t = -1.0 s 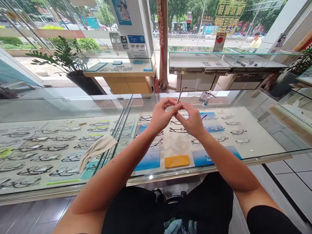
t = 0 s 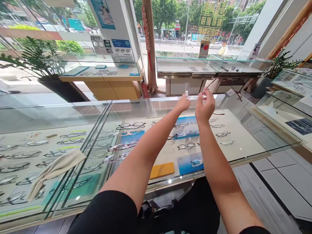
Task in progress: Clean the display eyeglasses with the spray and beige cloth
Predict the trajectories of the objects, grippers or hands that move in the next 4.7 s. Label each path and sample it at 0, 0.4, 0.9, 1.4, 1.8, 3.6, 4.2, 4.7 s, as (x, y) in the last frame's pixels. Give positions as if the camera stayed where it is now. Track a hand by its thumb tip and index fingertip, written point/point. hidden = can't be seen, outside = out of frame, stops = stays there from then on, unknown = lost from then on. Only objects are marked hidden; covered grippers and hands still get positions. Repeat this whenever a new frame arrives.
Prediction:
thin red-framed eyeglasses: (211, 90) (187, 97) (147, 115) (142, 125) (133, 133) (147, 121) (150, 120) (155, 115)
small spray bottle: (187, 98) (134, 105) (102, 133) (109, 136) (115, 136) hidden (97, 125) (97, 125)
beige cloth: (58, 168) (58, 168) (58, 168) (58, 168) (58, 168) (58, 168) (64, 166) (81, 145)
left hand: (192, 101)/(190, 97) (141, 99)/(142, 102) (90, 115)/(117, 131) (104, 121)/(121, 138) (121, 125)/(126, 137) unknown
right hand: (201, 93)/(201, 88) (184, 97)/(181, 95) (143, 119)/(140, 121) (138, 129)/(137, 134) (130, 140)/(130, 145) (146, 121)/(142, 124) (151, 118)/(145, 122) (153, 115)/(148, 118)

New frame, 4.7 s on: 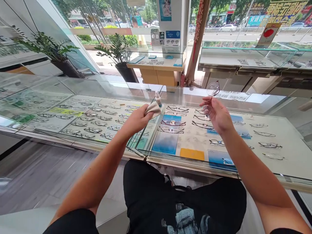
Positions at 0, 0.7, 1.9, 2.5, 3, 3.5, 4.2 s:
thin red-framed eyeglasses: (211, 98) (211, 97) (208, 99) (205, 100) (205, 101) (205, 102) (203, 102)
beige cloth: (153, 109) (191, 116) (190, 108) (189, 110) (193, 112) (194, 113) (196, 116)
left hand: (153, 113)/(151, 115) (189, 121)/(186, 118) (196, 104)/(191, 111) (201, 109)/(197, 108) (201, 110)/(196, 109) (200, 109)/(187, 112) (201, 114)/(202, 116)
right hand: (211, 97)/(203, 100) (211, 96)/(202, 100) (207, 99)/(199, 100) (203, 103)/(194, 104) (202, 105)/(195, 105) (202, 106)/(195, 107) (203, 102)/(195, 104)

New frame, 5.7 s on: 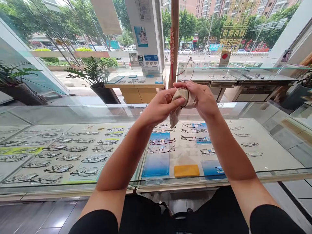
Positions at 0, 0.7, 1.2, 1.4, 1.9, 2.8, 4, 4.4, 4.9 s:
thin red-framed eyeglasses: (186, 81) (186, 85) (185, 87) (185, 87) (186, 88) (177, 100) (175, 100) (176, 96) (177, 94)
beige cloth: (179, 103) (182, 104) (181, 107) (182, 106) (171, 99) (174, 101) (171, 103) (175, 99) (173, 99)
left hand: (192, 101)/(185, 104) (188, 93)/(183, 104) (187, 92)/(181, 105) (185, 90)/(184, 103) (167, 81)/(171, 90) (174, 84)/(173, 94) (175, 85)/(173, 95) (175, 88)/(174, 87) (182, 93)/(178, 91)
right hand: (186, 80)/(174, 86) (185, 84)/(177, 88) (183, 88)/(174, 91) (183, 87)/(176, 90) (186, 87)/(179, 93) (176, 98)/(171, 105) (173, 103)/(172, 110) (178, 96)/(174, 101) (178, 96)/(175, 104)

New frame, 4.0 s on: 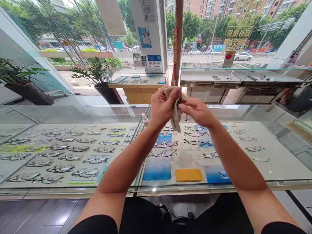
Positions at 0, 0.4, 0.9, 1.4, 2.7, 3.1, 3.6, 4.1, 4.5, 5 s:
thin red-framed eyeglasses: (179, 103) (180, 98) (182, 96) (181, 101) (177, 104) (191, 91) (192, 99) (191, 96) (189, 93) (185, 79)
beige cloth: (175, 106) (179, 102) (178, 102) (177, 105) (175, 106) (155, 99) (171, 100) (168, 100) (166, 99) (153, 94)
left hand: (180, 88)/(178, 97) (180, 90)/(179, 88) (188, 96)/(183, 93) (178, 85)/(180, 97) (173, 82)/(176, 94) (161, 75)/(163, 85) (189, 100)/(180, 83) (187, 97)/(176, 83) (187, 98)/(171, 81) (178, 91)/(156, 73)
right hand: (177, 106)/(176, 113) (182, 98)/(178, 104) (183, 99)/(179, 107) (181, 103)/(178, 108) (175, 106)/(171, 111) (191, 92)/(188, 99) (195, 99)/(195, 110) (194, 103)/(193, 113) (196, 96)/(197, 95) (194, 94)/(213, 67)

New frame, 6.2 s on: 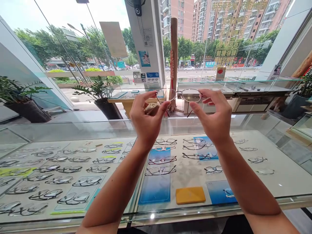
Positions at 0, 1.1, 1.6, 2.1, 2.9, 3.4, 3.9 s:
thin red-framed eyeglasses: (179, 95) (178, 95) (178, 95) (176, 95) (174, 98) (172, 97) (176, 98)
left hand: (170, 103)/(157, 94) (169, 103)/(157, 97) (169, 103)/(156, 94) (169, 103)/(156, 91) (168, 104)/(150, 93) (167, 103)/(152, 93) (171, 104)/(160, 96)
right hand: (190, 103)/(195, 93) (194, 102)/(192, 93) (195, 103)/(193, 89) (194, 103)/(192, 89) (190, 105)/(191, 92) (189, 106)/(189, 96) (193, 104)/(193, 94)

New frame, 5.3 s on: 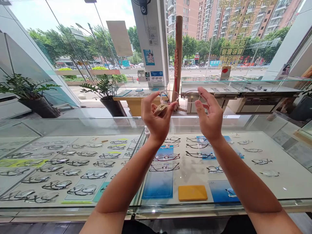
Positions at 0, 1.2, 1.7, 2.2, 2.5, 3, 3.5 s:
thin red-framed eyeglasses: (180, 96) (180, 95) (181, 96) (182, 96) (187, 103) (189, 106) (189, 109)
beige cloth: (161, 110) (159, 108) (161, 108) (162, 107) (168, 112) (173, 114) (174, 114)
left hand: (175, 102)/(161, 94) (175, 103)/(160, 91) (175, 104)/(162, 91) (176, 103)/(161, 90) (184, 109)/(172, 93) (189, 113)/(181, 96) (191, 115)/(182, 98)
right hand: (197, 102)/(197, 88) (203, 96)/(201, 95) (204, 97)/(199, 93) (201, 98)/(197, 96) (200, 101)/(197, 99) (193, 107)/(193, 113) (192, 108)/(192, 115)

